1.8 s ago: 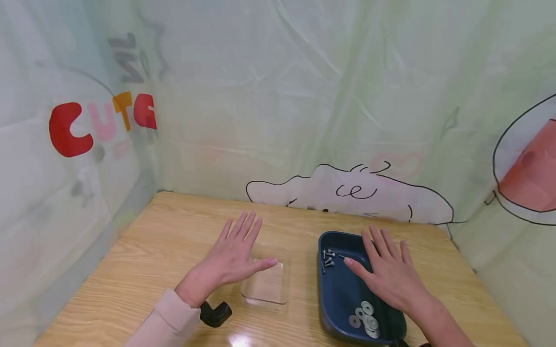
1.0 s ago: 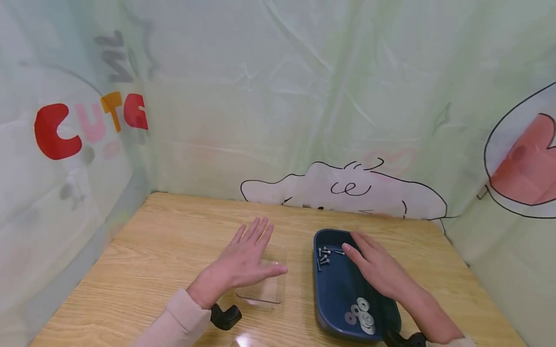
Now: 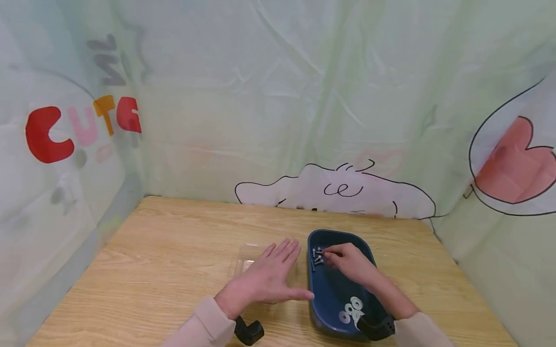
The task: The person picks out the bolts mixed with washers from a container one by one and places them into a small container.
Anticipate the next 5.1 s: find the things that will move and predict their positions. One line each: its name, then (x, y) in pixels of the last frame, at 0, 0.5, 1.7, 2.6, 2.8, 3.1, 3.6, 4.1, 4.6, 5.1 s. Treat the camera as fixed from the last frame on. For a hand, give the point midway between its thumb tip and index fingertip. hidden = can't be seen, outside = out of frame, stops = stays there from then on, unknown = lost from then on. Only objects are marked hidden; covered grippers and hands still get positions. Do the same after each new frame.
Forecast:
right hand: (336, 255) (328, 260) (324, 258) (324, 255) (324, 255) (323, 256) (325, 255) (330, 253) (334, 247) (332, 240)

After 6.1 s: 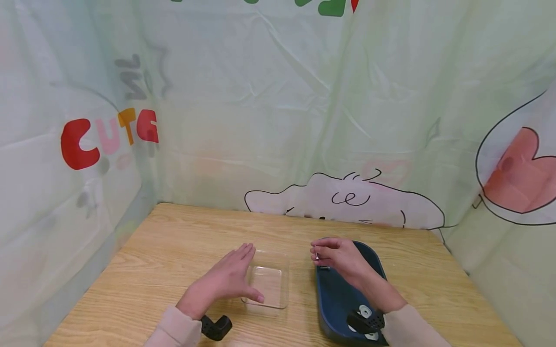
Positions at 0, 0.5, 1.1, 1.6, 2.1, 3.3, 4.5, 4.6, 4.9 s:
silver bolt: (317, 255) (308, 256) (307, 255) (297, 261) (278, 273) (284, 274) stops
small clear plastic container: (266, 283) (266, 283) (267, 283) (275, 282) stops
left hand: (272, 271) (269, 273) (269, 278) (275, 278) (276, 278) (277, 278) (294, 262) (298, 262) (311, 266)
right hand: (325, 245) (317, 248) (314, 250) (301, 252) (283, 262) (282, 264) (340, 250) (341, 251) (345, 254)

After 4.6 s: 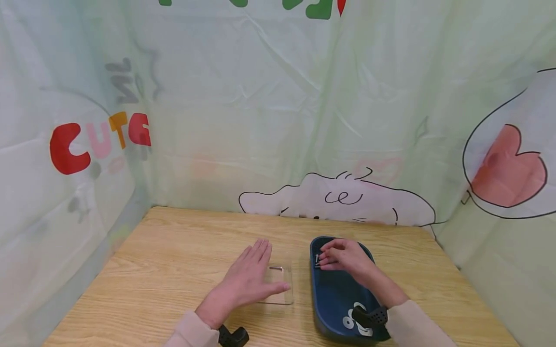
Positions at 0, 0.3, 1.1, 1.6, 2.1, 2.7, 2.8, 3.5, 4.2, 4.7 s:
left hand: (292, 262) (305, 265) (332, 282) (334, 285) unknown
right hand: (335, 249) (339, 252) (339, 258) (337, 262) (331, 263) (328, 261) (328, 260) (326, 259) (327, 257) (327, 253)

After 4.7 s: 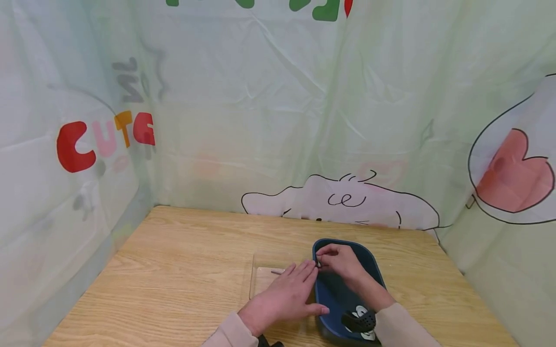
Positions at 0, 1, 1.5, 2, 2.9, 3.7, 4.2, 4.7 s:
silver bolt: (319, 263) (310, 256) (293, 260) (278, 264) (259, 281) (258, 290) (281, 291) (281, 291)
left hand: (336, 288) (304, 268) (284, 268) (279, 275) (278, 276) unknown
right hand: (330, 255) (322, 246) (309, 249) (294, 254) (272, 271) (272, 271) (286, 260) (310, 253)

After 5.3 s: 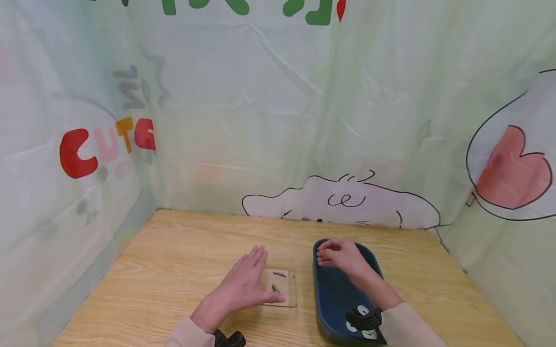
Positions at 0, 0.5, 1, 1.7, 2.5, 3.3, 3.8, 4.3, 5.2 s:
left hand: (288, 271) (298, 274) (313, 274) unknown
right hand: (332, 251) (342, 255) (338, 256) (331, 257) (335, 264) stops

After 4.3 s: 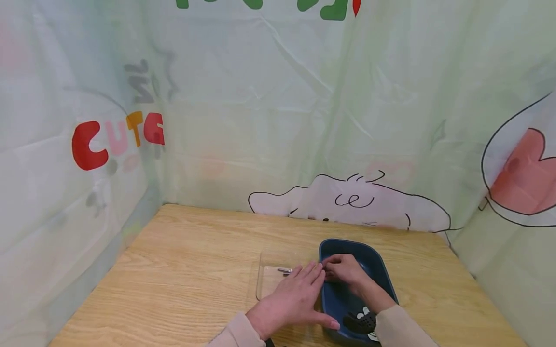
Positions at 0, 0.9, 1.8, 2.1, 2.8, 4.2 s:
silver bolt: hidden (327, 270) (332, 266) (333, 261) (327, 257) (297, 262)
right hand: (336, 263) (339, 263) (344, 260) (345, 255) (340, 251) (309, 254)

